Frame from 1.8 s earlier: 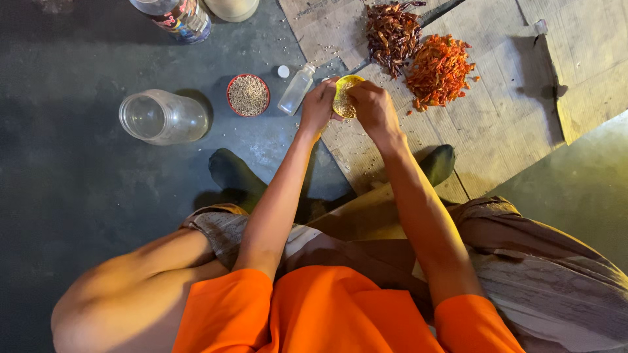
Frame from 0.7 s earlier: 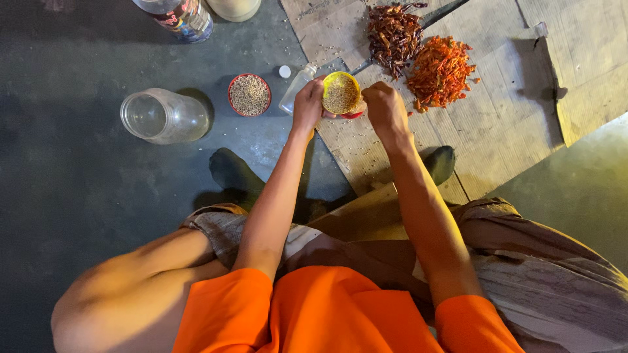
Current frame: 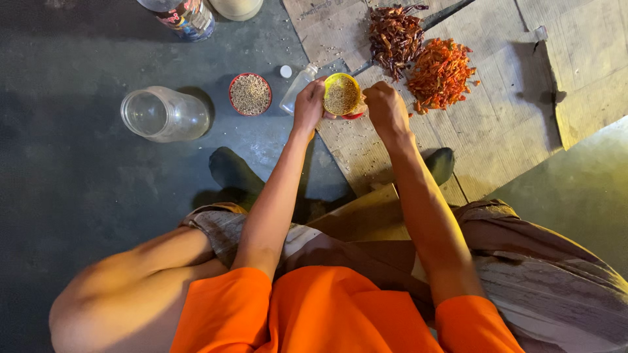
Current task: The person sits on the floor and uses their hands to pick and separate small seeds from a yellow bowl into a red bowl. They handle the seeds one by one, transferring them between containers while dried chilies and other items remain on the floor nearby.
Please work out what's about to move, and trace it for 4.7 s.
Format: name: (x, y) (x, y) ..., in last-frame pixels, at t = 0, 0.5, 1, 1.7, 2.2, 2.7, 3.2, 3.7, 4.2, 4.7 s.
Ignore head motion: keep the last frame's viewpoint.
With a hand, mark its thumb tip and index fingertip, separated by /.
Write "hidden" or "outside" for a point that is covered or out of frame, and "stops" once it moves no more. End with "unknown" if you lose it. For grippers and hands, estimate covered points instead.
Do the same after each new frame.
right hand: (370, 95)/(364, 92) (361, 97)/(363, 94) (369, 93)/(364, 88) (352, 105)/(343, 87) (355, 103)/(339, 100) (351, 108)/(337, 103) (350, 105)/(342, 102) (364, 95)/(361, 85) (370, 94)/(367, 87) (369, 97)/(363, 96)

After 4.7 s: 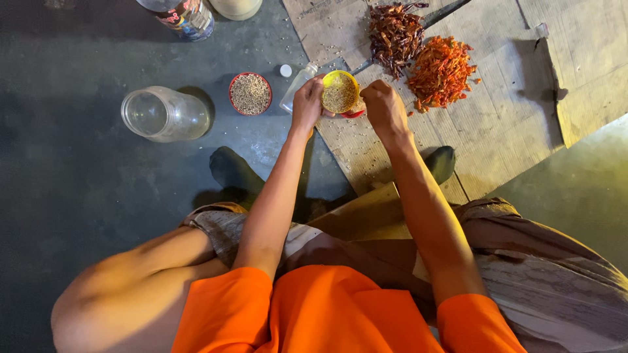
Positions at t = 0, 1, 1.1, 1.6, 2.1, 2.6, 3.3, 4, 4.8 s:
left hand: (320, 80)/(328, 77) (325, 80)/(332, 75) (329, 81)/(335, 77) (330, 76)/(336, 70) (331, 79)/(337, 74) (333, 79)/(339, 74) (321, 76)/(331, 73) stops
right hand: (368, 97)/(362, 95) (358, 91)/(350, 80) (352, 94)/(344, 85) (352, 104)/(339, 103) (347, 108)/(338, 95) (352, 103)/(344, 98) (364, 88)/(364, 78) (368, 99)/(361, 94) (369, 94)/(363, 90)

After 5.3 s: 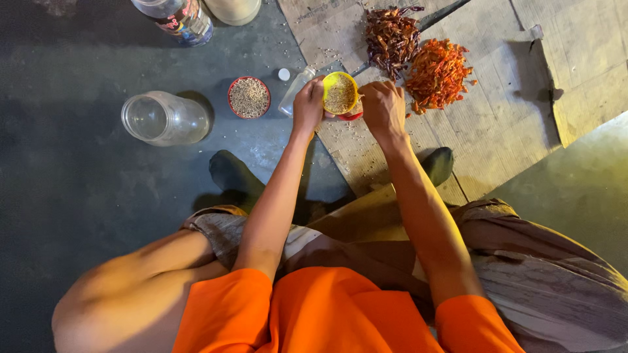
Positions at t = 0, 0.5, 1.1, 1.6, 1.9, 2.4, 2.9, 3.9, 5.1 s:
small yellow bowl: (339, 93) (344, 93) (345, 88) (349, 97) (352, 101) (344, 96) (338, 90) stops
left hand: (319, 83)/(326, 79) (327, 83)/(332, 76) (329, 82)/(335, 77) (334, 86)/(339, 82) (336, 93)/(345, 89) (326, 84)/(335, 80) (318, 80)/(326, 76) stops
right hand: (366, 96)/(362, 92) (349, 114)/(330, 107) (344, 109)/(344, 89) (351, 113)/(348, 104) (353, 113)/(349, 109) (348, 101)/(346, 95) (360, 89)/(360, 80) (361, 95)/(355, 91) (363, 89)/(355, 87)

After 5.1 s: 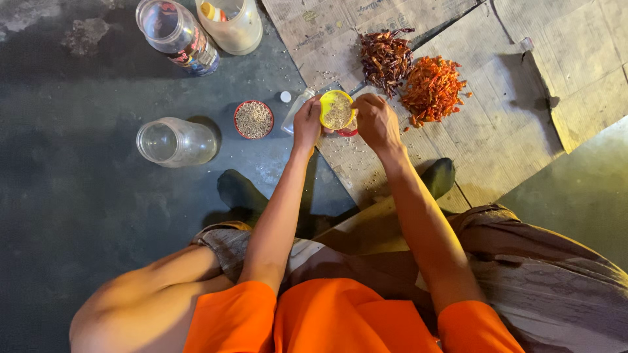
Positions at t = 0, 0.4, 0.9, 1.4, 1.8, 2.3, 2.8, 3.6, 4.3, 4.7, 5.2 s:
right hand: (361, 109)/(353, 107) (344, 121)/(333, 113) (352, 113)/(339, 98) (352, 112)/(346, 102) (349, 116)/(339, 109) (340, 126)/(340, 113) (343, 125)/(338, 117) (346, 118)/(344, 111) (363, 112)/(361, 104) (364, 115)/(357, 111) (362, 113)/(356, 109)

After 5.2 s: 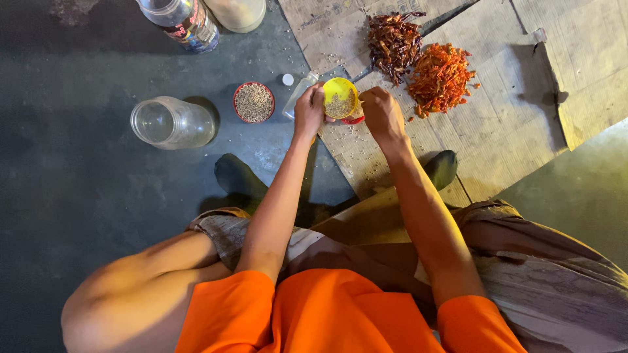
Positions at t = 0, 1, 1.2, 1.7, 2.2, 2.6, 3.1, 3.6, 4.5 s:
small yellow bowl: (339, 98) (349, 96) (345, 94) (351, 97) (352, 98) (352, 100) (339, 93) (339, 94) (346, 97)
left hand: (321, 87)/(328, 85) (331, 87)/(336, 81) (328, 84)/(332, 78) (334, 85)/(337, 76) (335, 91)/(338, 86) (334, 88)/(341, 85) (318, 87)/(324, 81) (320, 86)/(325, 83) (330, 87)/(333, 82)
right hand: (366, 101)/(360, 97) (352, 109)/(337, 97) (346, 114)/(335, 112) (344, 113)/(350, 100) (351, 109)/(349, 103) (353, 107)/(353, 99) (367, 98)/(369, 91) (363, 101)/(362, 96) (350, 103)/(346, 91)

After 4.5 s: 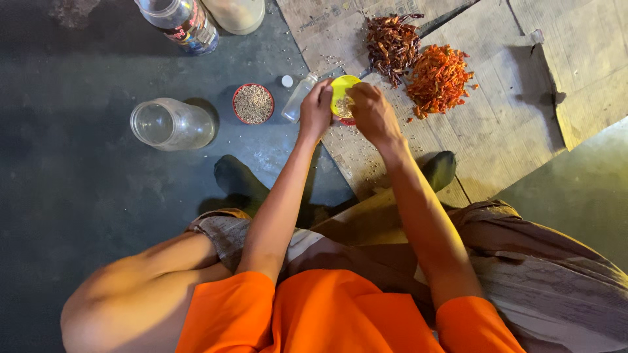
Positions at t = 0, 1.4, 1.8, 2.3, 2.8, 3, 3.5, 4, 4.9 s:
right hand: (349, 103)/(346, 91) (351, 107)/(346, 103) (352, 108)/(349, 104) (365, 96)/(364, 87) (366, 101)/(365, 93) (368, 99)/(364, 95) (365, 102)/(360, 100) (361, 102)/(362, 95) (348, 112)/(339, 112)

